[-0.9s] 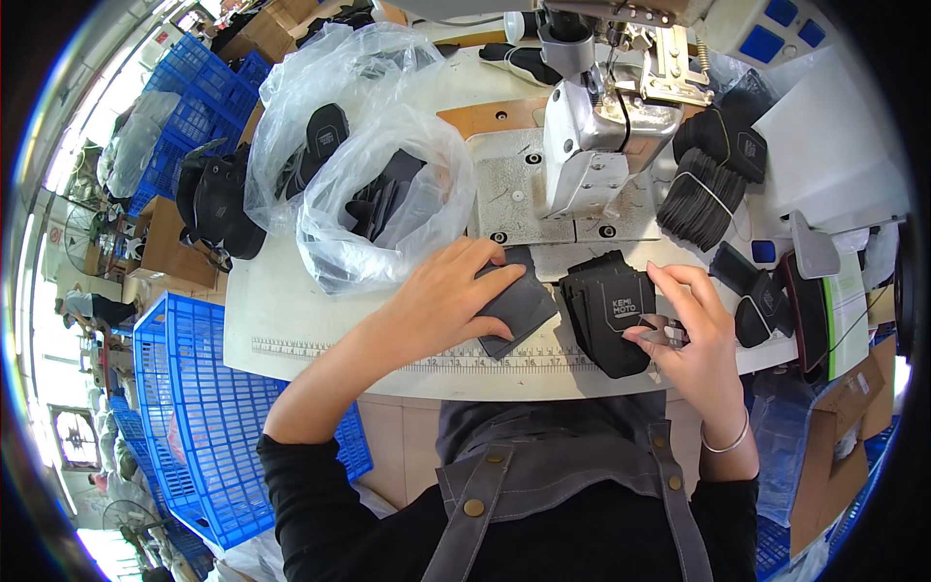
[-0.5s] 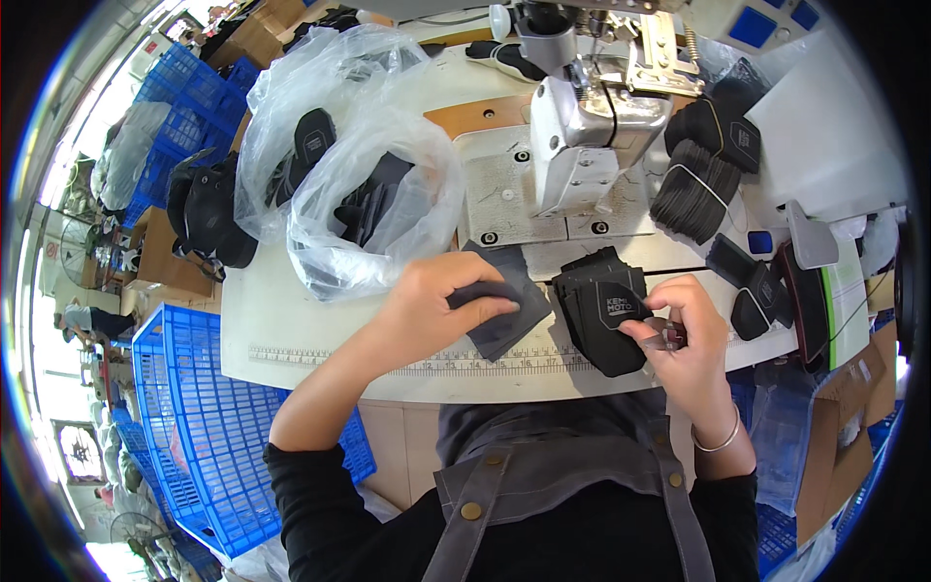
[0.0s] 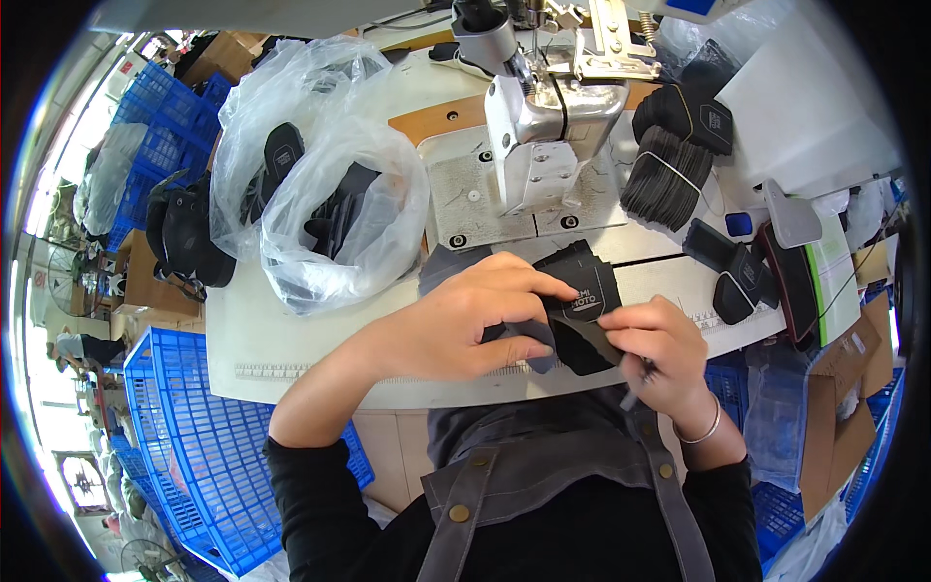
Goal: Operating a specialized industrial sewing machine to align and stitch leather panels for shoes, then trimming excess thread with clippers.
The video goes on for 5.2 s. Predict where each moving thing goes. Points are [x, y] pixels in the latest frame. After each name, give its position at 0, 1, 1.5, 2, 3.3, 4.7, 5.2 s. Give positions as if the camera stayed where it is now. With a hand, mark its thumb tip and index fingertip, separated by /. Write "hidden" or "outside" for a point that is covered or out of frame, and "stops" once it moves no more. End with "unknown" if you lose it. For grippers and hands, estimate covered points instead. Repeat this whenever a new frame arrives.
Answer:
black leather panel with white logo: [585, 308] [570, 347] [569, 358] [575, 361] [575, 344] [561, 326] [556, 308]
gray fabric lining piece: [524, 335] hidden hidden hidden [598, 299] [597, 287] [606, 282]
metal thread clippers: [642, 378] [675, 324] [678, 334] [670, 340] [684, 337] [673, 337] [665, 319]
left hand: [535, 355]/[534, 338] [558, 309]/[591, 292] [547, 327]/[591, 306] [559, 353]/[587, 318] [562, 311]/[576, 297] [564, 303]/[574, 285] [568, 274]/[573, 263]
right hand: [622, 339]/[621, 331] [607, 328]/[629, 296] [602, 341]/[627, 303] [601, 338]/[612, 306] [625, 348]/[618, 334] [617, 350]/[621, 349] [606, 330]/[614, 339]

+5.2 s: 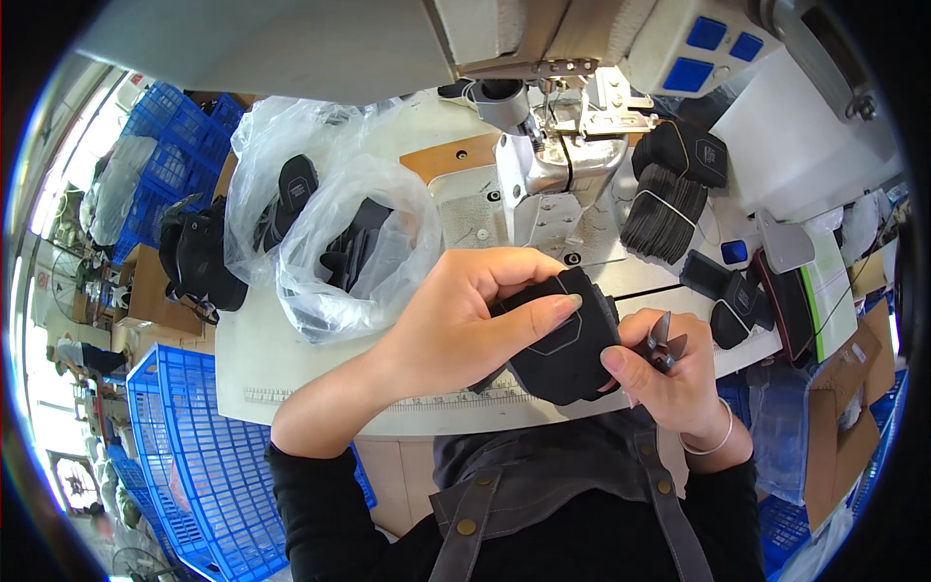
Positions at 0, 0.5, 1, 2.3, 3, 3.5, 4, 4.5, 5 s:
black leather panel with white logo: [560, 339] [559, 339] [545, 321] [507, 217] [507, 215] [506, 216] [505, 207] [499, 202] [499, 196]
metal thread clippers: [660, 346] [663, 322] [646, 319] [617, 202] [616, 199] [620, 202] [618, 193] stops
left hand: [571, 309]/[576, 298] [572, 301]/[572, 306] [552, 284]/[555, 283] [518, 156]/[528, 153] [511, 157]/[519, 153] [510, 157]/[522, 145] [504, 153]/[511, 146] [519, 175]/[521, 143] [519, 177]/[516, 136]
right hand: [606, 358]/[614, 366] [611, 339]/[616, 355] [591, 326]/[599, 340] [561, 221]/[562, 248] [559, 219]/[561, 244] [561, 223]/[563, 248] [560, 212]/[558, 237] [556, 208]/[554, 234] [556, 203]/[550, 232]

